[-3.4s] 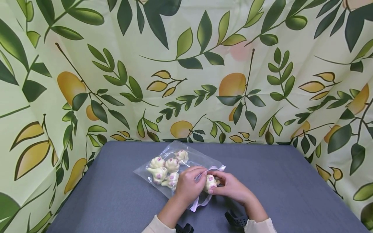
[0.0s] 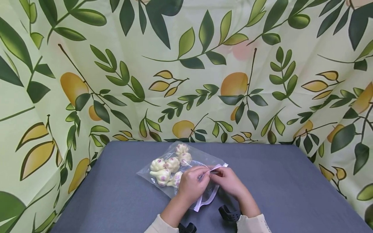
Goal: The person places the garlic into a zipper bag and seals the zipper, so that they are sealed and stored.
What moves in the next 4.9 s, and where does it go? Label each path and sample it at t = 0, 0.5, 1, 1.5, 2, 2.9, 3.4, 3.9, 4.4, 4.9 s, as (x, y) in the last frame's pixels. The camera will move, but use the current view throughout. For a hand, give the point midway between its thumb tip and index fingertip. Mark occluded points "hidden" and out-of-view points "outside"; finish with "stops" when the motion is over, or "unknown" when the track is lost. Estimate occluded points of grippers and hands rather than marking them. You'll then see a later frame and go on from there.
clear plastic zipper bag: (181, 173) (183, 174) (184, 174) (186, 176) (188, 179) stops
left hand: (212, 173) (212, 175) (215, 182) (219, 190) (221, 196) (220, 207) (223, 211) (226, 197) (228, 157) (226, 161)
right hand: (209, 175) (230, 169) (223, 171) (224, 170) (225, 168) stops

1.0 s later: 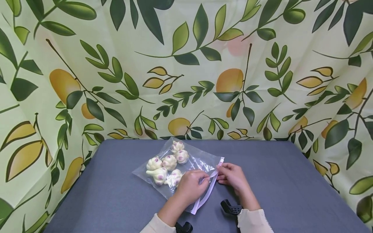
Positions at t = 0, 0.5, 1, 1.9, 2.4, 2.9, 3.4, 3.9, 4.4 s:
clear plastic zipper bag: (180, 172) (182, 174) (184, 177) (185, 177) (185, 178) (183, 177) (184, 178) (183, 178) (179, 185)
left hand: (211, 180) (214, 187) (217, 194) (216, 204) (218, 208) (222, 194) (223, 154) (221, 158) (218, 160)

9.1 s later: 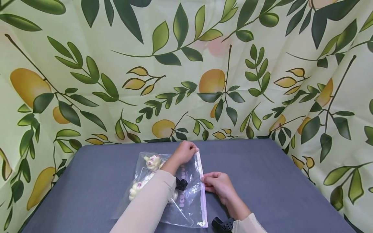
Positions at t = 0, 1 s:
left hand: (199, 152) (197, 145)
right hand: (203, 180) (210, 210)

